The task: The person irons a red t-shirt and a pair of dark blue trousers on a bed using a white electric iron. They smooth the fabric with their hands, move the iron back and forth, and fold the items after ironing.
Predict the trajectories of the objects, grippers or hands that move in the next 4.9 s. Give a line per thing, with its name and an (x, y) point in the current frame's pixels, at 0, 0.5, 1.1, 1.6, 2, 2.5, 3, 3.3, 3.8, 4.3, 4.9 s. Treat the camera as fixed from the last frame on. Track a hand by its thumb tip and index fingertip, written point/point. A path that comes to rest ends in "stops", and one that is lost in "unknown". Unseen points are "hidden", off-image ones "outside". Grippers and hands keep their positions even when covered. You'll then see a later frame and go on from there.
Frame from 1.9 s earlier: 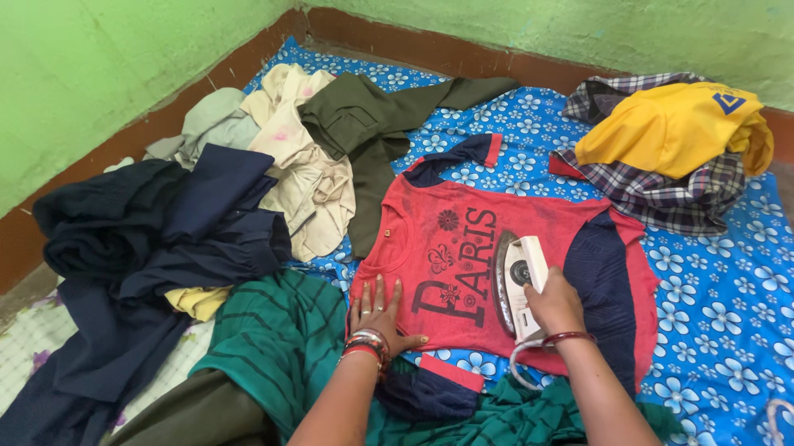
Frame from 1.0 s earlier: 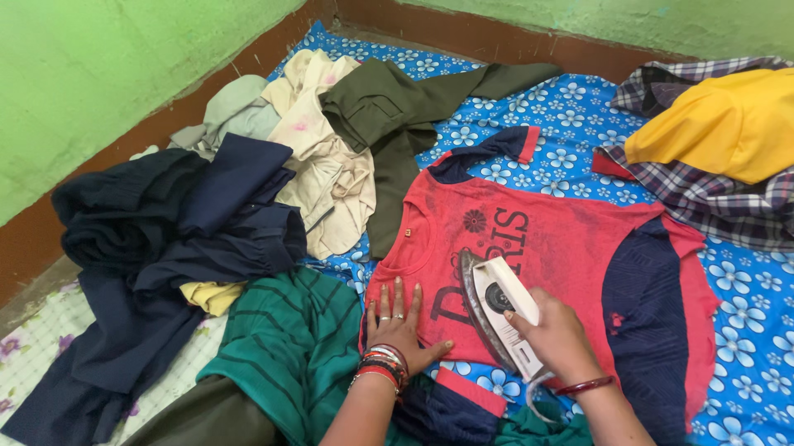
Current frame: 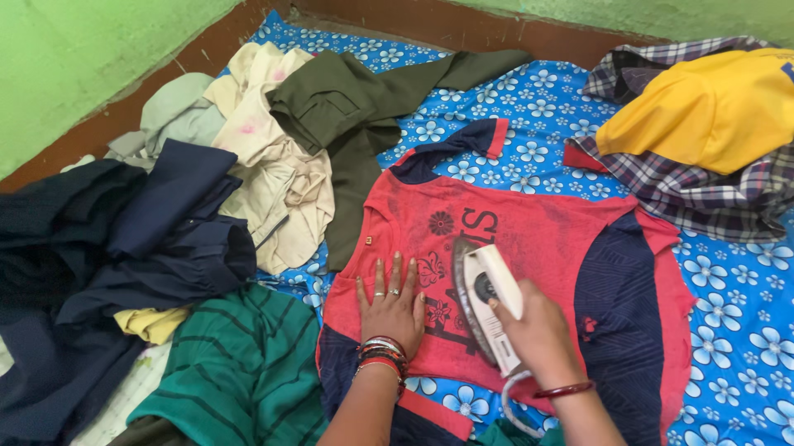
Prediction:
white electric iron: (489, 304) (520, 298) (482, 309) (466, 285) (470, 281) (522, 259) (519, 278) (507, 275) (543, 263) (514, 286) (575, 270)
right hand: (494, 302)/(512, 296) (519, 297)/(539, 298) (514, 377)/(493, 277) (490, 333)/(483, 262) (493, 334)/(487, 255) (535, 306)/(554, 241) (529, 321)/(548, 297) (521, 313)/(539, 286) (557, 295)/(576, 280) (530, 315)/(549, 304) (582, 297)/(610, 293)

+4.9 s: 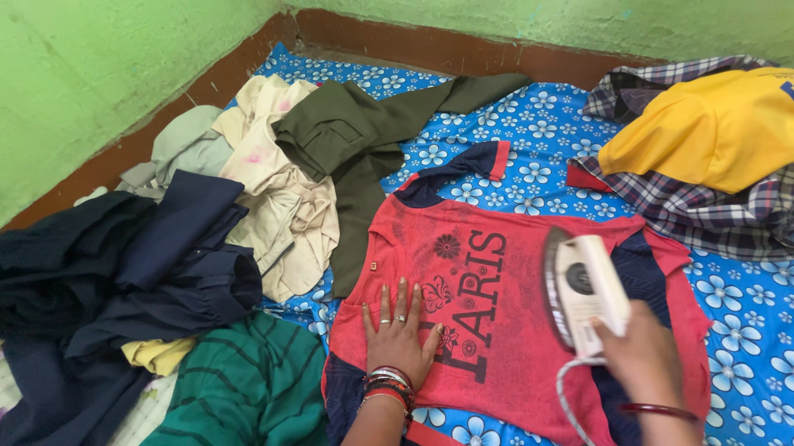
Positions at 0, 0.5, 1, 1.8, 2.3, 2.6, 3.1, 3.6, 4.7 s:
white electric iron: (586, 294) (751, 352) (770, 337) outside stops
red and navy PARIS t-shirt: (515, 316) (515, 316) (515, 316) (542, 307) (556, 315) (567, 346) (649, 295) (638, 306) (492, 343)
left hand: (439, 327)/(415, 283) (442, 328)/(415, 281) (432, 343)/(407, 296) (439, 332)/(425, 331) (464, 391)/(464, 331) (424, 342)/(424, 327) (395, 217)/(380, 235) (406, 286)/(421, 323) (424, 228)/(444, 229)
right hand: (594, 323)/(622, 317) (727, 371)/(758, 376) (719, 324)/(760, 317) (485, 376)/(487, 342) (503, 380)/(484, 340) (592, 396)/(565, 357) outside outside (631, 338)/(604, 325)

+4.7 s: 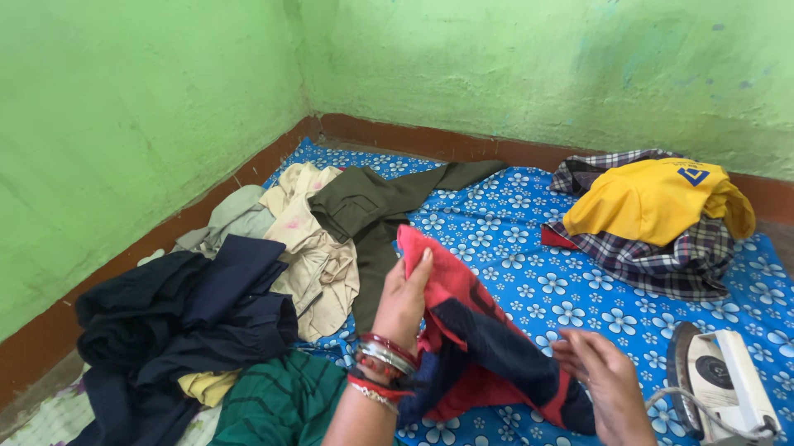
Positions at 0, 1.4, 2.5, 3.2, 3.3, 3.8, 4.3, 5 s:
white electric iron: (720, 384) (697, 361) (523, 350) (570, 344) (588, 346) (595, 338) (557, 322) (473, 320)
red and navy PARIS t-shirt: (478, 341) (454, 322) (463, 298) stops
left hand: (427, 255)/(439, 257) (387, 404)/(374, 395) (473, 392)/(442, 346) (475, 394)/(442, 345) unknown
right hand: (578, 338)/(562, 334) (700, 376)/(759, 369) (531, 358)/(546, 357) (576, 347)/(593, 349) (593, 348)/(614, 355) (598, 340)/(610, 359) (559, 332)/(571, 339) (484, 340)/(495, 334)

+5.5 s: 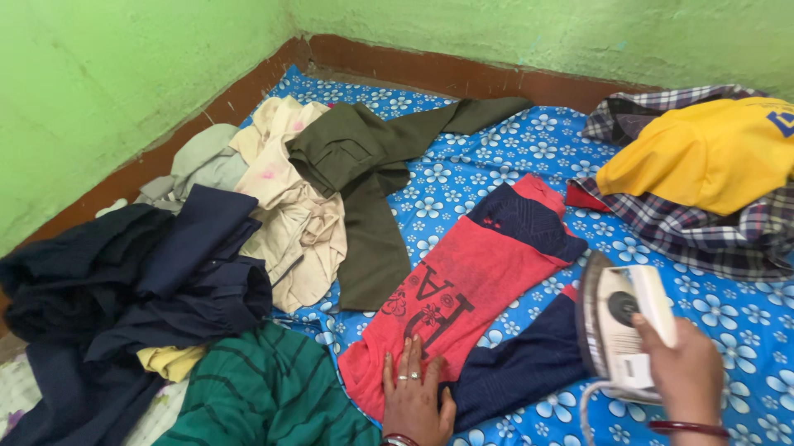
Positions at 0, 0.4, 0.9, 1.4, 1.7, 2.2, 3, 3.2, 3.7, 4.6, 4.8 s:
white electric iron: (623, 325) (743, 379) (758, 412) stops
red and navy PARIS t-shirt: (462, 295) (462, 295) (462, 295) (481, 324) (539, 341) outside outside outside outside (776, 149) (776, 149)
left hand: (446, 394)/(438, 354) (443, 385)/(433, 354) (355, 353)/(348, 353) (389, 355)/(377, 349) (496, 316)/(475, 312) (447, 346)/(443, 328) (425, 390)/(436, 385) (444, 414)/(461, 369) (441, 359)/(457, 350) (424, 386)/(421, 354) (394, 395)/(390, 364)
right hand: (636, 319)/(653, 331) (746, 371)/(764, 386) (488, 350)/(493, 321) (449, 428)/(443, 357) (477, 377)/(476, 310) (636, 269)/(578, 268) outside/(423, 402) (562, 365)/(523, 330) outside (633, 210)/(627, 194) (495, 273)/(492, 257)

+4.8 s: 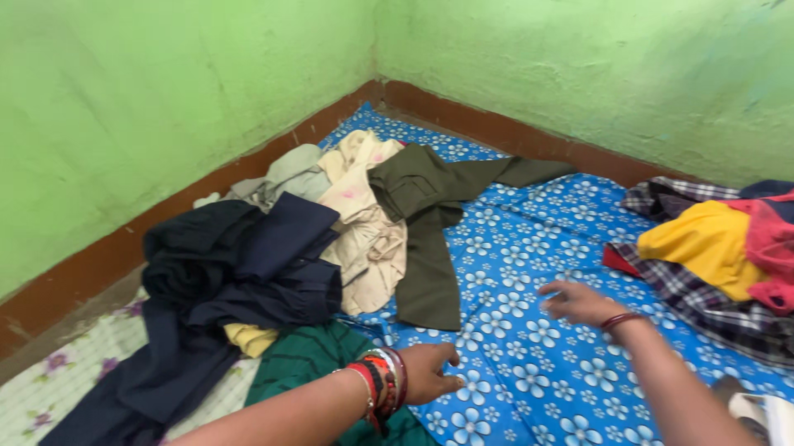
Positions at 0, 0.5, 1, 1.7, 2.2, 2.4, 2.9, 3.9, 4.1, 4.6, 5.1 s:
dark blue trousers: (288, 235) (288, 235) (304, 230) (409, 130) (461, 259) (510, 339) (496, 343) (492, 333) (484, 333) (479, 330) (519, 284)
left hand: (461, 386)/(453, 364) (332, 300)/(345, 269) (284, 255)/(285, 244) (312, 84)/(328, 87) (393, 190)/(393, 167) (373, 297)/(362, 318) (461, 342)/(457, 333) (430, 296)/(441, 300) (416, 297)/(414, 277) (478, 363)/(481, 337) (522, 246)/(562, 219)
right hand: (544, 308)/(541, 295) (424, 379)/(429, 330) (428, 391)/(426, 333) (440, 303)/(441, 300) (521, 326)/(499, 323) (588, 359)/(617, 360) (555, 374)/(560, 351) (565, 353)/(577, 339) (576, 359)/(584, 348) (535, 347)/(539, 320) (547, 332)/(588, 268)

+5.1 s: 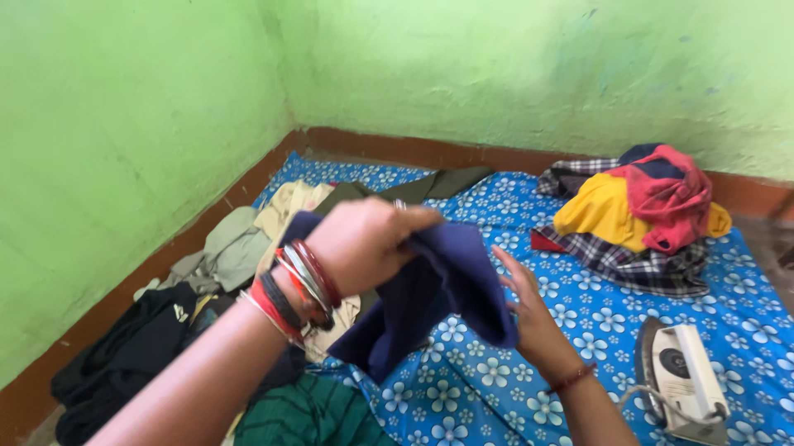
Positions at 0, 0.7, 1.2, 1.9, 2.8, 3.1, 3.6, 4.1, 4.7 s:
dark blue trousers: (428, 285) (481, 278) (643, 143) (473, 312) (486, 311) (485, 304) (476, 309) (464, 310) (476, 310)
left hand: (416, 252)/(441, 221) (463, 153)/(485, 119) unknown
right hand: (475, 320)/(492, 254) (533, 300)/(534, 290) (742, 196)/(755, 180) (532, 349)/(534, 335) (559, 353)/(568, 328) (552, 357)/(566, 333) (552, 354)/(563, 328) stops

